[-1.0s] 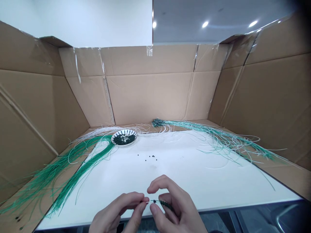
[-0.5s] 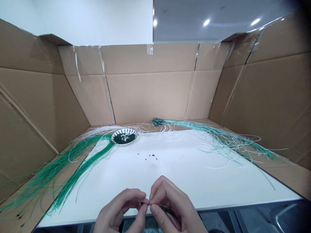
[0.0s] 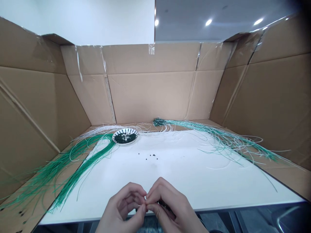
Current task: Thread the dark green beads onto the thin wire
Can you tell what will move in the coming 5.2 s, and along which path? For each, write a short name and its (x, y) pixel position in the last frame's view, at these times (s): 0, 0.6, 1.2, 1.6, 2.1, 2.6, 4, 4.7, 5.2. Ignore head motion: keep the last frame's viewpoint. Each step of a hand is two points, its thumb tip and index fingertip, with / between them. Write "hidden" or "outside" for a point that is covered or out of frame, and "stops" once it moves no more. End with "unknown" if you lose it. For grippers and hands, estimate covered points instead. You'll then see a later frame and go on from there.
thin green wire with threaded beads: (159, 205) (149, 188) (153, 187) (155, 186) (159, 185) (157, 186) (178, 171) stops
right hand: (151, 202)/(147, 212) (142, 183)/(140, 188) (143, 183)/(144, 190) (145, 183)/(148, 189) (147, 181)/(150, 187) (144, 185)/(146, 190) (168, 165)/(169, 172) stops

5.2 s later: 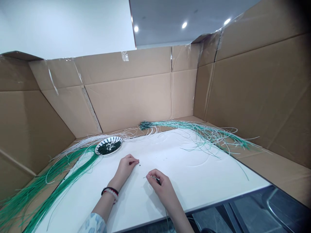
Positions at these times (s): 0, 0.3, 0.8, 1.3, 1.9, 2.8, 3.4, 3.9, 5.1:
thin green wire with threaded beads: (155, 179) (155, 179) (150, 182) (128, 194) (112, 203) (114, 204) (115, 205) (115, 206) (108, 210)
pinch of dark green beads: (137, 162) (134, 164) (126, 171) (115, 194) (99, 202) (98, 206) (99, 207) (102, 208) (102, 209)
left hand: (140, 161)/(139, 161) (138, 162)/(137, 164) (131, 171)/(129, 174) (110, 193)/(112, 190) (98, 204)/(95, 201) (95, 207)/(93, 205) (96, 209)/(94, 208) (100, 208)/(96, 209) (98, 212)/(95, 202)
right hand: (145, 174)/(148, 180) (145, 175)/(148, 181) (142, 179)/(143, 184) (116, 188)/(118, 195) (102, 201)/(100, 205) (103, 204)/(100, 207) (104, 206)/(101, 209) (104, 207)/(100, 211) (99, 205)/(99, 212)

